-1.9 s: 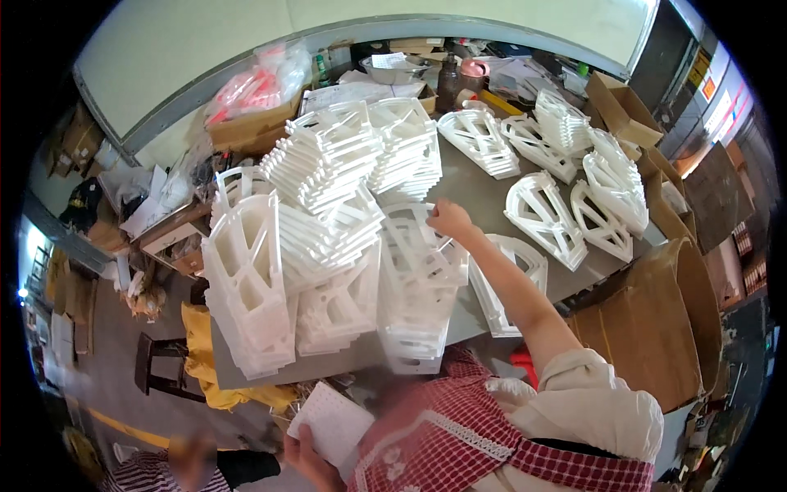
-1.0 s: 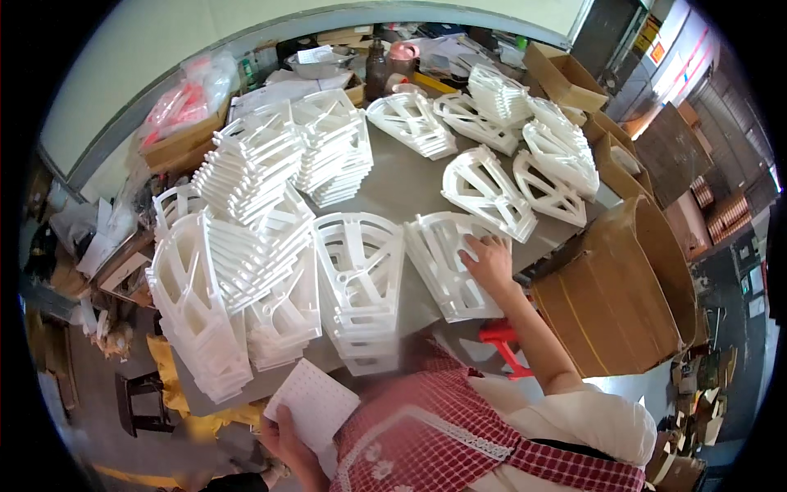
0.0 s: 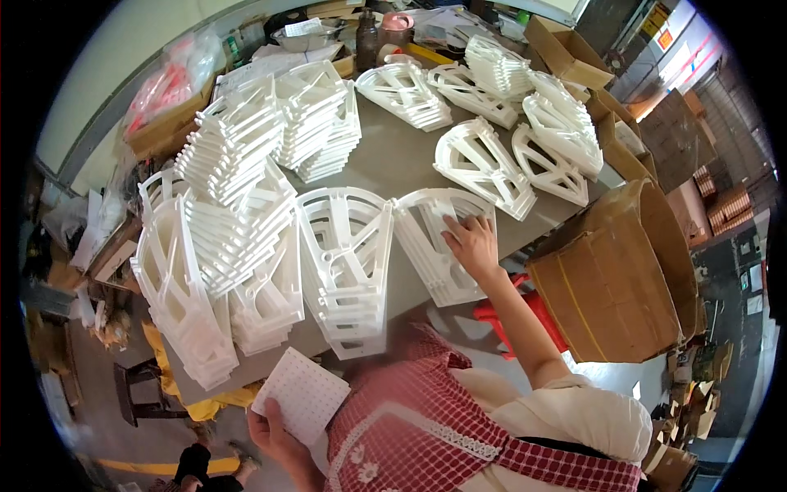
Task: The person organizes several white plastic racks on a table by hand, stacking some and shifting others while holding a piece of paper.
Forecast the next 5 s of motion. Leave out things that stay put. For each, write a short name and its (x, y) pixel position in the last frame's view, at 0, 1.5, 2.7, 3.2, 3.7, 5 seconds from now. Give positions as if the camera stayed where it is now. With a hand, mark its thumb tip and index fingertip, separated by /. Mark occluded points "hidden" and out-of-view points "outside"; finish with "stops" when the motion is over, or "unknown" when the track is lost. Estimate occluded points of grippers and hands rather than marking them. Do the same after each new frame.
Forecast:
white sticker sheet: (301, 395) (320, 370) (304, 389) (315, 376) (322, 380) (312, 368)
white fan-shaped plastic rack: (346, 240) (339, 249) (410, 222) (457, 234) (451, 247) (452, 250)
left hand: (269, 402)/(266, 394) (285, 367)/(287, 359) (268, 394)/(269, 382) (277, 376)/(279, 366) (278, 380)/(280, 368) (285, 358)/(288, 362)
right hand: (449, 235)/(449, 220) (339, 242)/(335, 238) (412, 221)/(409, 197) (453, 229)/(453, 206) (448, 246)/(447, 222) (316, 349)/(304, 334)

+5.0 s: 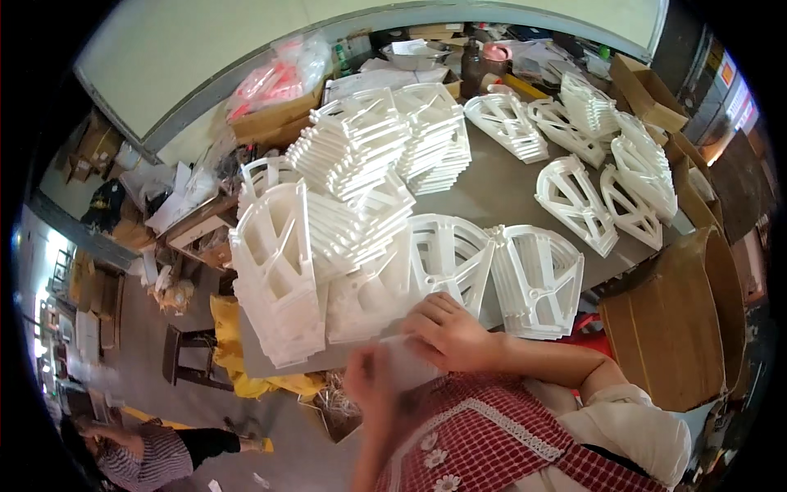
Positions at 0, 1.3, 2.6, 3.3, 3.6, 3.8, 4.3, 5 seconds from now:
white sticker sheet: (407, 362) (402, 374) (408, 362) (413, 353) (420, 354) (413, 364) (404, 366) (383, 382)
white fan-shaped plastic rack: (450, 261) (448, 264) (544, 274) stops
white fan-shaped plastic rack: hidden hidden (443, 269) (443, 269) (443, 269) (443, 269) (443, 269) (437, 285)
left hand: (381, 348)/(382, 353) (358, 365)/(364, 370) (372, 354)/(374, 355) (382, 347)/(377, 342) (395, 341)/(389, 336) (392, 346)/(387, 342) (385, 344)/(389, 345) (345, 387)/(352, 388)
right hand: (416, 344)/(410, 328) (440, 244)/(456, 215) (542, 266)/(548, 240) (531, 270)/(530, 245) (428, 336)/(416, 320) (408, 345)/(403, 336) (401, 345)/(395, 341) (450, 262)/(447, 257)

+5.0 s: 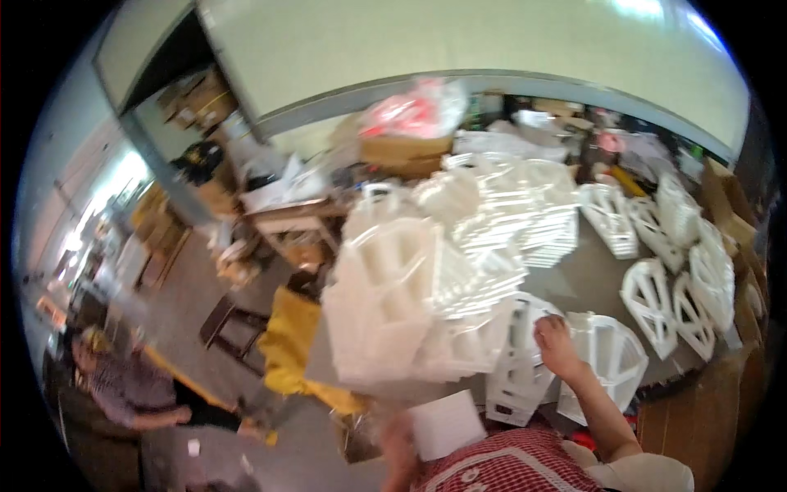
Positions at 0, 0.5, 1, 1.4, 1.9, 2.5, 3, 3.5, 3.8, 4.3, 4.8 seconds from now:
white sticker sheet: (445, 424) (428, 426) (428, 429) (431, 428) (436, 431) (477, 415) (492, 418) (475, 425) (486, 422) (481, 424) (440, 426)
white fan-shaped plastic rack: (524, 353) (529, 356) (527, 355) (527, 355) (625, 354) (611, 374) (620, 371) stops
white fan-shaped plastic rack: hidden hidden hidden hidden (543, 352) (543, 352) (543, 352) (543, 352) (543, 352) (543, 352) (523, 361)
left hand: (408, 418)/(413, 421) (389, 418)/(395, 417) (389, 422)/(398, 421) (392, 421)/(401, 418) (399, 419)/(407, 421) (436, 399)/(440, 405) (448, 401)/(449, 404) (447, 402)/(452, 396) (459, 396)/(459, 394) (457, 396)/(464, 404) (402, 405)/(413, 404)
right hand: (541, 336)/(540, 330) (538, 327)/(539, 320) (541, 327)/(543, 322) (524, 339)/(538, 326) (623, 349)/(635, 329) (614, 368)/(622, 352) (529, 397)/(528, 378) (515, 402)/(510, 392) (497, 398)/(494, 386) (486, 409)/(481, 394) (535, 337)/(534, 331)

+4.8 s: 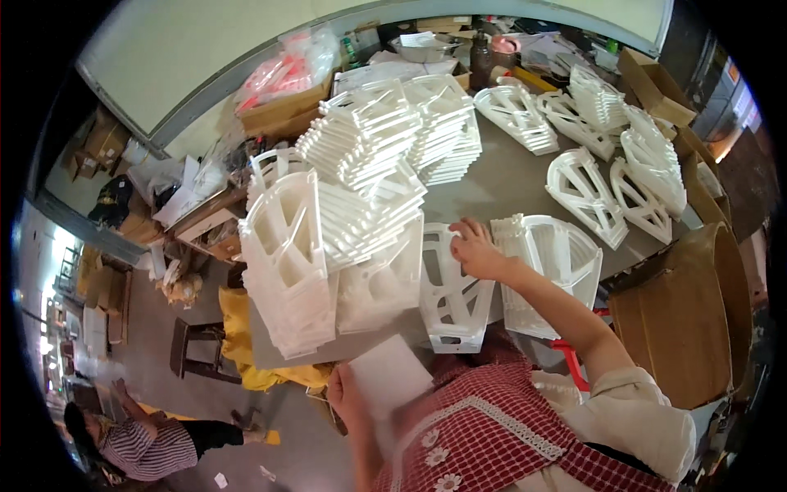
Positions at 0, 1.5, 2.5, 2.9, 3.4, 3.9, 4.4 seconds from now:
white sticker sheet: (389, 375) (402, 355) (430, 354) (424, 364) (411, 365) (391, 379) (392, 379)
white fan-shaped plastic rack: (455, 283) (564, 271) (569, 270) (569, 270) (569, 270) (569, 270) hidden
white fan-shaped plastic rack: hidden (467, 268) (467, 268) (467, 268) (457, 283) (454, 283) (514, 251)
left hand: (342, 367)/(355, 362) (360, 354)/(366, 349) (392, 338)/(395, 338) (390, 337)/(399, 337) (363, 348)/(373, 356) (341, 368)/(353, 373) (342, 367)/(355, 367)
right hand: (461, 255)/(457, 249) (566, 263)/(574, 239) (440, 318)/(427, 301) (418, 342)/(403, 331) (457, 260)/(455, 252) (443, 263)/(455, 235) (505, 248)/(508, 213)

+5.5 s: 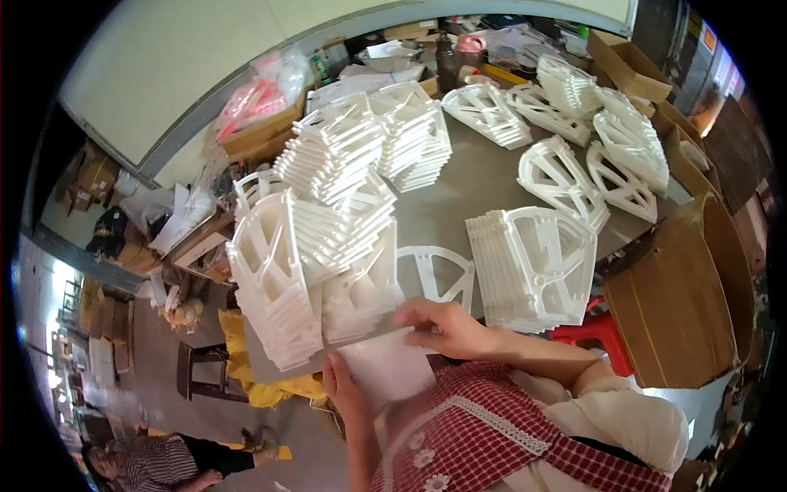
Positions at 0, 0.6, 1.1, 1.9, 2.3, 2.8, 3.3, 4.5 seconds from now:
left hand: (337, 355)/(345, 353) (368, 355)/(364, 342) (372, 355)/(372, 344) (361, 356)/(359, 346) (362, 355)/(359, 346) (378, 365)/(354, 351) (375, 367)/(352, 359) (375, 366)/(354, 363)
right hand: (409, 343)/(401, 321) (419, 343)/(414, 334) (427, 344)/(425, 337) (412, 346)/(401, 333) (411, 342)/(407, 334) (409, 338)/(402, 314) (407, 336)/(400, 323) (405, 331)/(403, 326)

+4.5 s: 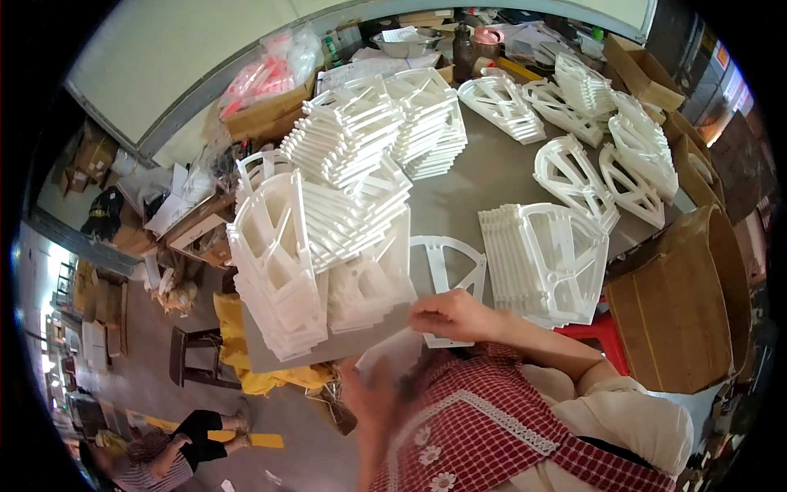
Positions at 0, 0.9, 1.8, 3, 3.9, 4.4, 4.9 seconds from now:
white sticker sheet: (390, 355) (396, 356) (394, 356) (390, 361) (400, 368) stops
white fan-shaped plastic rack: (446, 274) (446, 274) (446, 274) (448, 291) (457, 295) stops
right hand: (418, 324)/(415, 318) (423, 321)/(419, 317) (420, 322)/(417, 317) (458, 287)/(444, 275) (467, 317)/(453, 279) (471, 311)/(454, 280) (470, 305)/(451, 279)

